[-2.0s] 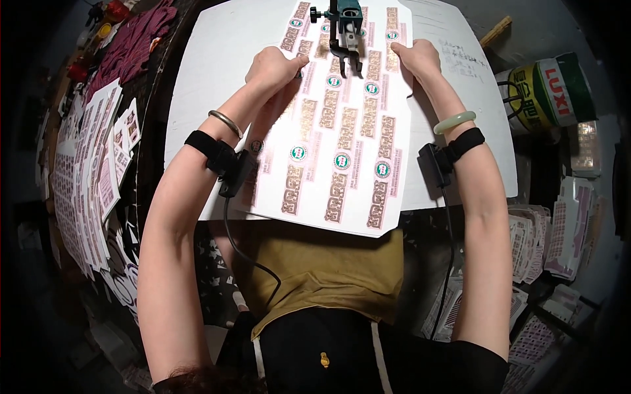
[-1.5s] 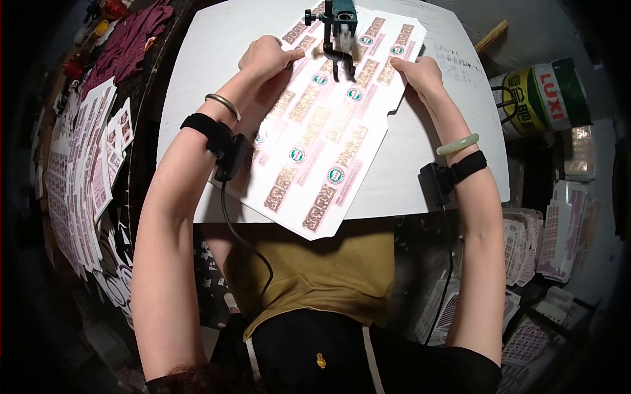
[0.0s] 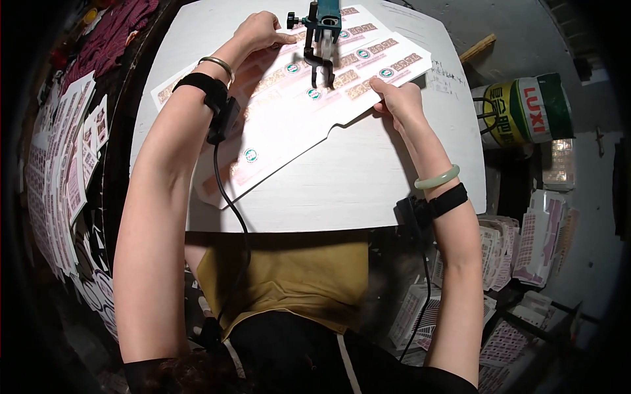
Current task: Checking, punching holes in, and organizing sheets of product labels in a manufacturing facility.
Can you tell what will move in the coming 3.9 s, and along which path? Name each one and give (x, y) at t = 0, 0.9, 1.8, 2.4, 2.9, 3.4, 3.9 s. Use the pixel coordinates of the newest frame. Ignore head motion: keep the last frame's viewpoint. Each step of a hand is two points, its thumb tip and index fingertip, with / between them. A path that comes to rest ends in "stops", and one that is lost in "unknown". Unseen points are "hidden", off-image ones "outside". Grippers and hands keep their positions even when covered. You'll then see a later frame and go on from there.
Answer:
stack of pink and gold label sheets: (291, 100) (302, 110) (309, 102) (312, 101) (313, 97) (312, 99) (311, 111)
left hand: (297, 43)/(272, 39) (281, 51)/(254, 63) (274, 50)/(252, 60) (272, 51)/(252, 58) (273, 48)/(253, 56) (275, 50)/(252, 59) (272, 63)/(253, 69)
right hand: (373, 81)/(376, 85) (372, 44)/(383, 51) (362, 29)/(375, 33) (355, 27)/(364, 44) (357, 50)/(375, 56) (359, 56)/(375, 61) (358, 70)/(374, 75)

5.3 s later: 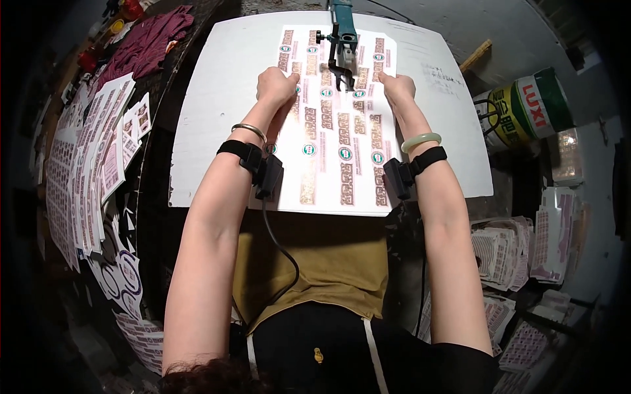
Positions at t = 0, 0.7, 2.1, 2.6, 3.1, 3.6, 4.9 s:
stack of pink and gold label sheets: (335, 116) (337, 140) (306, 30) (339, 151) (358, 100) outside (326, 138)
left hand: (298, 76)/(280, 84) (281, 102)/(263, 115) (175, 11)/outside (480, 107)/(509, 71) (153, 124)/(163, 69) outside unknown
right hand: (380, 77)/(386, 82) (418, 93)/(416, 90) (505, 35)/(490, 9) (493, 132)/(493, 77) (508, 186)/(507, 160) (462, 49)/(467, 19) (429, 117)/(411, 101)

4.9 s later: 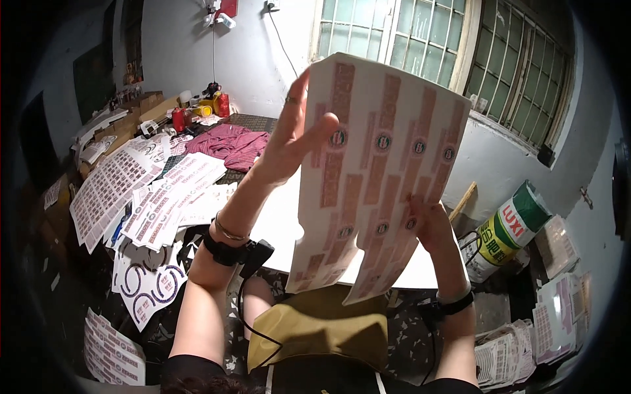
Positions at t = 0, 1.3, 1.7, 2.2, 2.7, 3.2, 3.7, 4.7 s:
stack of pink and gold label sheets: (375, 182) (368, 220) (369, 223) (375, 231) (376, 235) (362, 234) (355, 278) (365, 259)
left hand: (328, 111)/(325, 76) (319, 183)/(320, 176) (307, 145)/(320, 117) (333, 160)/(358, 116) (340, 209)/(341, 195) (324, 202)/(326, 189) (330, 222)/(333, 223) (345, 202)/(344, 206)
right hand: (415, 198)/(408, 194) (420, 220)/(415, 212) (427, 209)/(422, 198) (434, 222)/(427, 209) (428, 234)/(423, 221) (408, 216)/(406, 209) (392, 244)/(393, 240) (398, 215)/(407, 222)

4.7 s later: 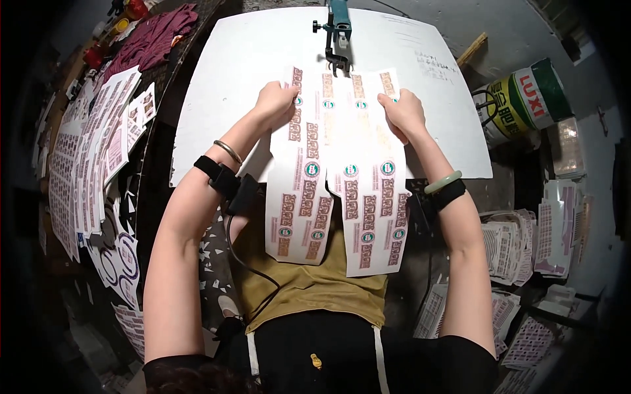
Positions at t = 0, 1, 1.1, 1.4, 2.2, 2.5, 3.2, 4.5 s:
stack of pink and gold label sheets: (340, 167) (343, 141) (343, 141) (343, 139) (342, 142) (344, 140) (348, 145) (352, 145)
left hand: (296, 90)/(296, 95) (304, 67)/(301, 73) (305, 67)/(302, 73) (304, 65)/(299, 74) (303, 62)/(298, 72) (301, 59)/(293, 68) (302, 57)/(293, 62) (305, 50)/(293, 55)
right hand: (381, 98)/(396, 104) (381, 76)/(394, 86) (381, 76)/(395, 86) (382, 74)/(396, 83) (380, 73)/(393, 79) (378, 67)/(391, 71) (379, 63)/(395, 67) (381, 58)/(397, 63)

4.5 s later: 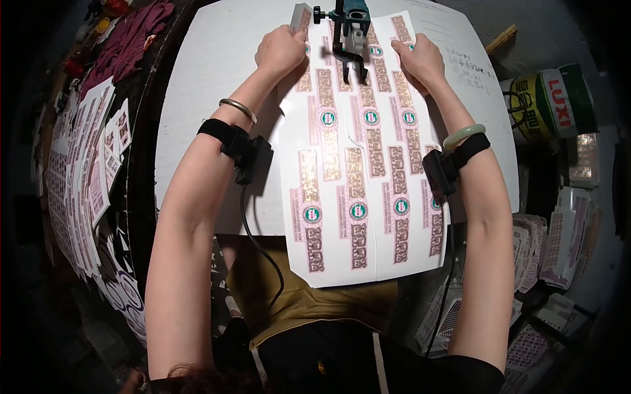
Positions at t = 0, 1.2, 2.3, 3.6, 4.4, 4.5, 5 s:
stack of pink and gold label sheets: (361, 143) (357, 141) (352, 140) (361, 132) (366, 126) (365, 125) (363, 120)
left hand: (303, 33)/(290, 39) (298, 32)/(288, 36) (291, 30)/(287, 34) (274, 38)/(266, 49) (271, 45)/(266, 57) (269, 45)/(265, 55) (273, 42)/(269, 45)
right hand: (394, 43)/(413, 48) (396, 58)/(408, 71) (397, 51)/(417, 53) (373, 33)/(392, 27) (364, 26)/(382, 19) stops

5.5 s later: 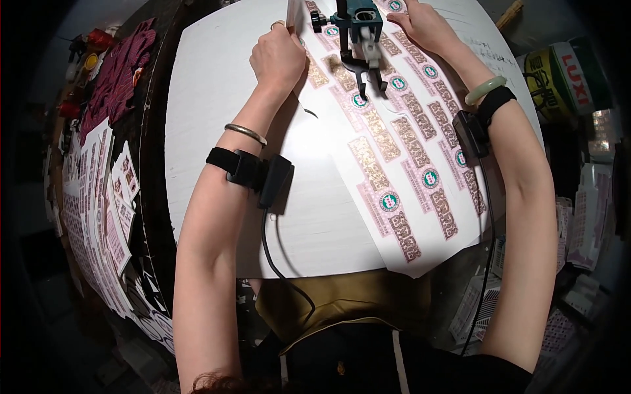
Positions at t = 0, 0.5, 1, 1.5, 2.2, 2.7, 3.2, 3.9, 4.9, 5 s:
stack of pink and gold label sheets: (394, 116) (393, 118) (433, 102) (531, 108) (191, 276) (124, 257) (169, 228) (213, 184) (198, 224) (198, 202)
narrow stack of pink and gold label sheets: hidden hidden (318, 137) (217, 225) (194, 333) (124, 274) hidden hidden hidden hidden
sheet with purple ring labels: (156, 325) (156, 325) (156, 325) (156, 325) (156, 325) (156, 325) (156, 325) (210, 299) (198, 349) (206, 336)
left hand: (293, 32)/(286, 37) (300, 28)/(292, 30) (266, 23)/(262, 25) (122, 173)/(146, 169) (152, 311)/(143, 292) (167, 343)/(165, 323) (156, 273)/(135, 269) (210, 316)/(224, 299) (214, 337)/(208, 335) (217, 319)/(212, 326)
right hand: (390, 15)/(407, 7) (400, 15)/(418, 11) (399, 7)/(417, 6) (568, 86)/(558, 76) (176, 253)/(164, 232) (94, 167)/(101, 160) (163, 153)/(172, 142) (173, 117)/(184, 121) (158, 136)/(159, 140) (154, 111)/(157, 115)

